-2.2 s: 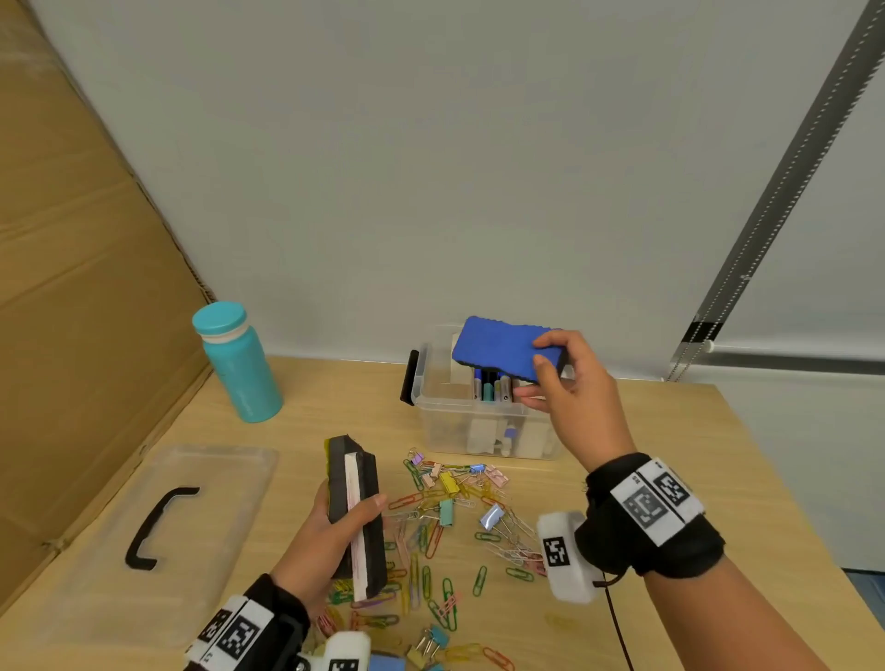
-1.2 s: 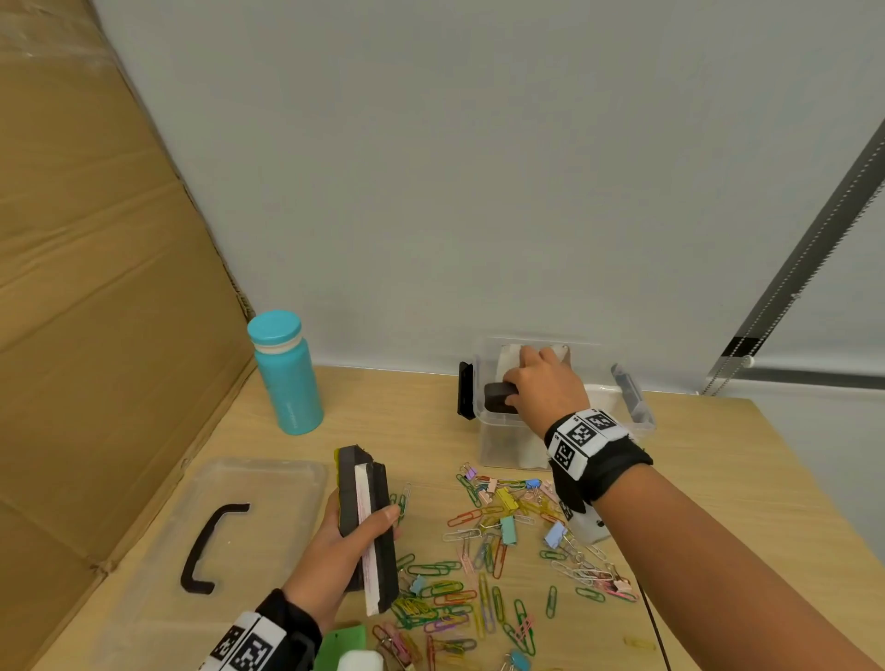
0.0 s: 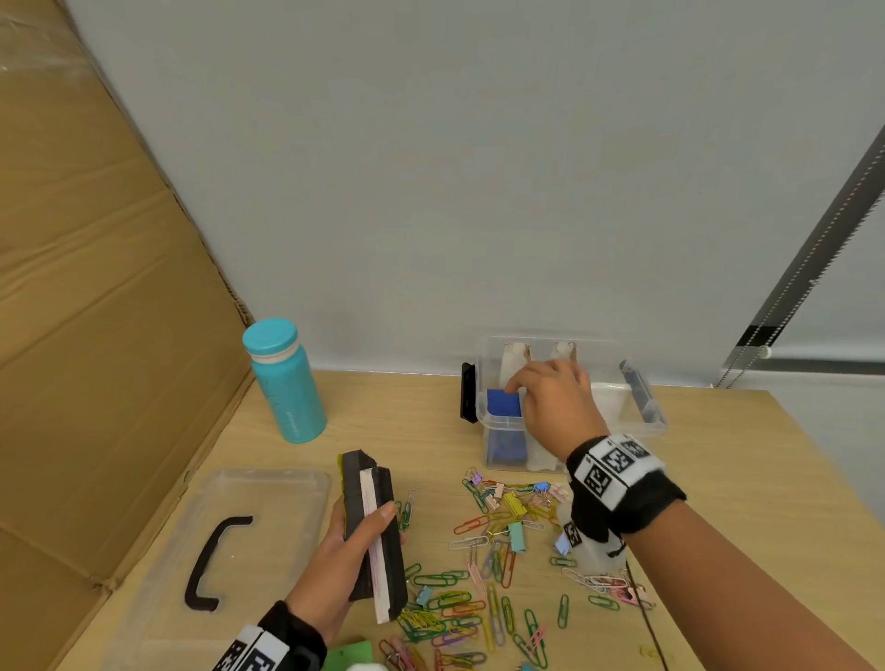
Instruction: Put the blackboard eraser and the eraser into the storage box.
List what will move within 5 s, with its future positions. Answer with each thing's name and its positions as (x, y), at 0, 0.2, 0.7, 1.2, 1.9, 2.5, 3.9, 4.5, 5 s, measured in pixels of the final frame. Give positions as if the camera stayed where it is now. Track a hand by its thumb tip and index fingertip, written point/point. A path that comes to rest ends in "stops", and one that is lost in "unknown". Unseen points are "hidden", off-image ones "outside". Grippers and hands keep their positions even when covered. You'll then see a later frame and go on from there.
white blackboard eraser with colourful label: (382, 542) (405, 532) (430, 494) (512, 382) (500, 381) (511, 395) (511, 395) hidden hidden
yellow and black blackboard eraser: (354, 509) (376, 514) (398, 488) (389, 500) (367, 512) (375, 513) (533, 340) (503, 389) (503, 392)
left hand: (391, 506)/(385, 491) (394, 504)/(400, 487) (419, 468)/(374, 434) (398, 483)/(385, 451) (364, 490)/(368, 466) (375, 491)/(376, 471) (498, 400)/(490, 365) stops
right hand: (528, 394)/(505, 393) (493, 459)/(473, 445) (445, 581)/(430, 495) (538, 416)/(530, 378) (514, 379)/(508, 377) (525, 375)/(510, 333) (541, 346)/(549, 330) (515, 409)/(513, 393) (524, 403)/(512, 402)

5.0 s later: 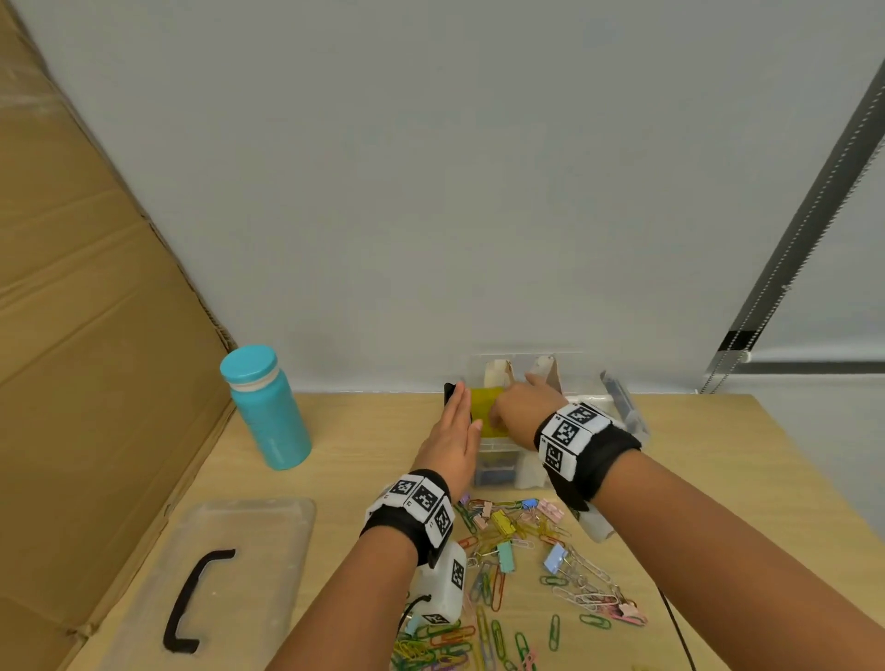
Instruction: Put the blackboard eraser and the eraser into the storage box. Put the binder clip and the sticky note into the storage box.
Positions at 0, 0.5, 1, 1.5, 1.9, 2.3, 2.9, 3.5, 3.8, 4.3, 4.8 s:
light blue binder clip: (555, 558) (555, 558) (554, 554) (598, 512) hidden hidden hidden hidden hidden hidden hidden
small shiny blue binder clip: (530, 504) (530, 504) (530, 504) (530, 504) (530, 504) (530, 504) (526, 513) (550, 512) hidden hidden hidden
left hand: (480, 420)/(471, 386) (483, 448)/(480, 415) (511, 528)/(502, 503) (520, 548)/(500, 513) (494, 549)/(495, 542) (483, 507)/(480, 523) (479, 515)/(487, 500) (466, 515)/(469, 502) (470, 511)/(474, 495) (468, 519)/(474, 506) (490, 495)/(501, 489)
right hand: (508, 419)/(496, 419) (604, 550)/(588, 540) (556, 552)/(537, 524) (575, 515)/(579, 497) (548, 513)/(548, 501) (573, 506)/(591, 515) (530, 504)/(540, 502) (546, 520)/(547, 511) (598, 384)/(595, 389) (586, 364)/(581, 362) (626, 442)/(636, 398)

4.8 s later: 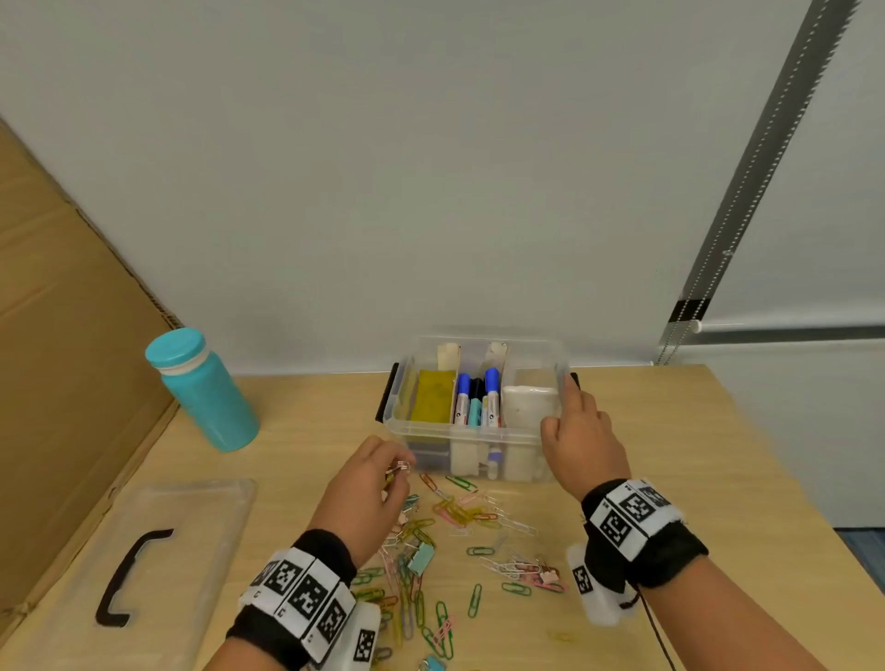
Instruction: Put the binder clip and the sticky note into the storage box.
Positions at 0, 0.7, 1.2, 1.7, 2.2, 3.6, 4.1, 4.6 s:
mint green binder clip: (420, 558) (420, 558) (420, 558) (420, 558) (420, 558) (547, 398) hidden hidden
left hand: (407, 470)/(418, 463) (549, 393)/(545, 365) (374, 450)/(387, 443) (395, 482)/(397, 456) (382, 495)/(390, 489) (396, 541)/(387, 531) (424, 535)/(419, 525) (550, 388)/(532, 365)
right hand: (553, 414)/(566, 370) (560, 444)/(583, 395) (555, 440)/(575, 397) (554, 560)/(568, 545) (543, 569)/(546, 554) (530, 409)/(555, 394) (569, 435)/(574, 411) (567, 463)/(578, 425)

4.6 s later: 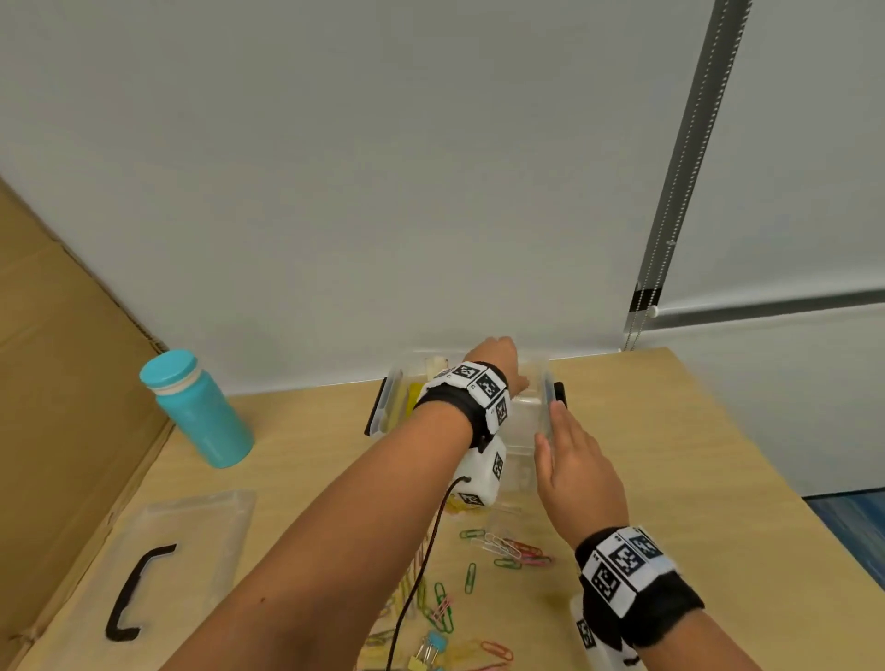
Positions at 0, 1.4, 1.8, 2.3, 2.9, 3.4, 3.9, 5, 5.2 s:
purple binder clip: hidden outside (460, 662) (450, 597) hidden hidden hidden hidden hidden
pale yellow binder clip: hidden outside outside (284, 567) outside outside (313, 595) (511, 365) hidden
black binder clip: outside outside outside outside outside outside (314, 637) hidden hidden
teal binder clip: (437, 641) (437, 641) (437, 641) (437, 641) (437, 641) (430, 634) (471, 487) hidden hidden
left hand: (522, 375)/(505, 356) outside/(326, 645) outside/(367, 647) (293, 588)/(301, 552) outside outside (343, 610)/(327, 617) (519, 373)/(512, 371) (523, 380)/(506, 360)
right hand: (540, 438)/(549, 406) outside/(452, 660) outside/(445, 649) (438, 613)/(441, 575) (436, 631)/(449, 628) (433, 637)/(435, 623) (472, 502)/(474, 490) (525, 449)/(538, 410) (528, 451)/(539, 410)

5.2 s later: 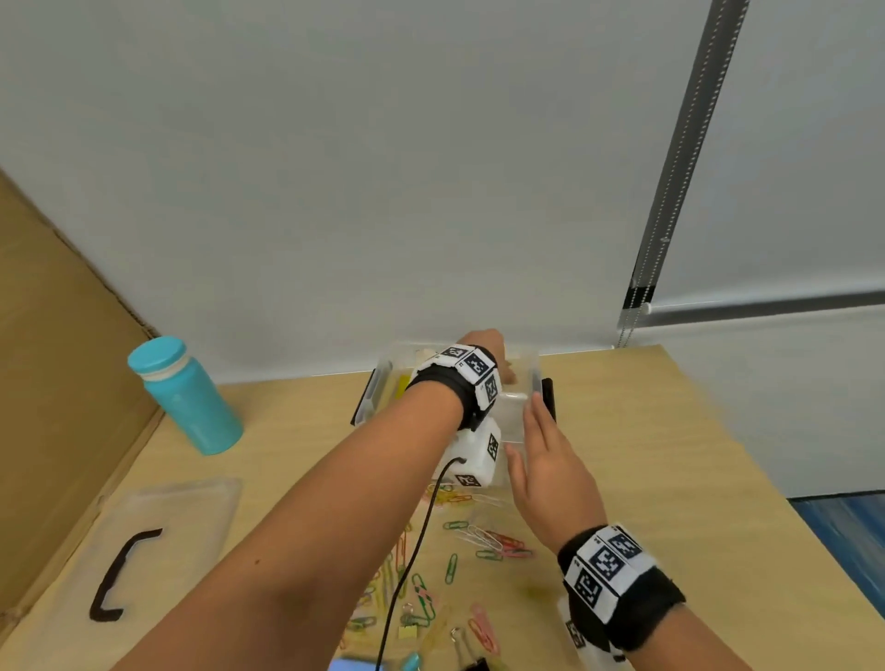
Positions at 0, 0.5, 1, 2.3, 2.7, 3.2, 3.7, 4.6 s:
blue rectangular sharpener: (354, 665) (354, 665) (354, 665) outside (333, 652) (334, 642) stops
black binder clip: (477, 665) (477, 665) (477, 665) hidden (435, 660) (446, 620) (470, 512) (499, 379)
small lilac binder clip: outside outside outside outside outside outside (340, 546) (373, 536)
left hand: (510, 375)/(494, 355) (350, 446)/(358, 440) (316, 572)/(324, 554) outside/(367, 650) outside/(327, 670) outside/(337, 670) (350, 558)/(334, 549) (386, 542)/(367, 551)
right hand: (511, 445)/(524, 404) (511, 459)/(523, 411) (457, 621)/(466, 605) outside/(414, 651) (412, 633)/(417, 648) (408, 614)/(423, 628) (429, 618)/(409, 601) (508, 369)/(520, 356)

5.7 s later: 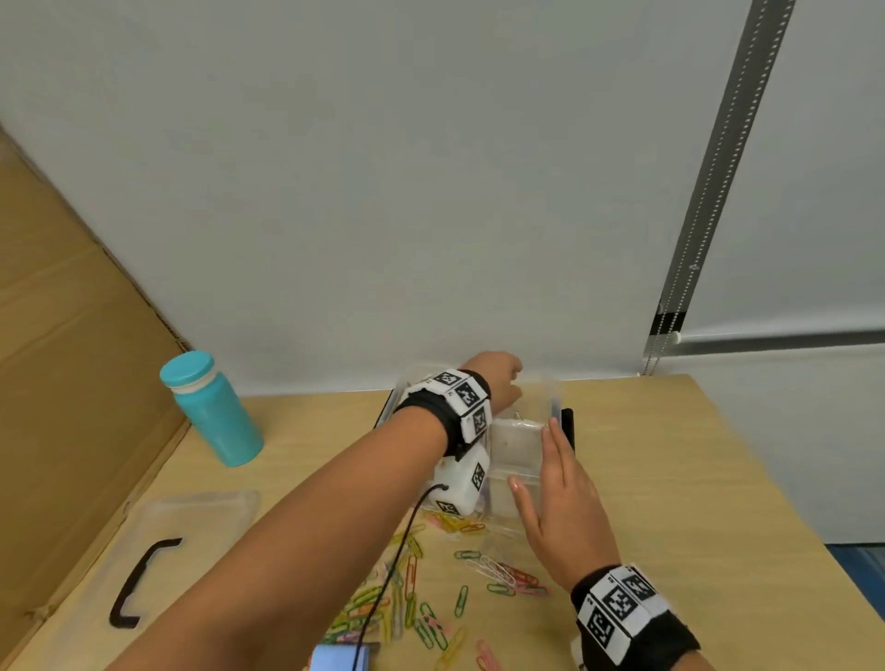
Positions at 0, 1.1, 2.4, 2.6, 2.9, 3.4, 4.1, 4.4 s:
blue rectangular sharpener: (340, 657) outside (434, 412) (425, 405) (393, 405) stops
green rectangular sharpener: hidden outside (268, 519) (271, 524) (274, 515) (318, 462) (404, 436) (402, 434)
left hand: (517, 387)/(516, 365) outside/(242, 651) (303, 539)/(304, 491) (303, 545)/(305, 498) (308, 538)/(308, 489) (347, 495)/(329, 442) (394, 438)/(392, 399) (394, 439)/(391, 399)
right hand: (515, 480)/(545, 426) outside/(300, 648) (438, 416)/(450, 394) (434, 383)/(438, 374) (397, 407)/(393, 402) (363, 460)/(362, 441) (409, 419)/(412, 410) (414, 410)/(421, 401)

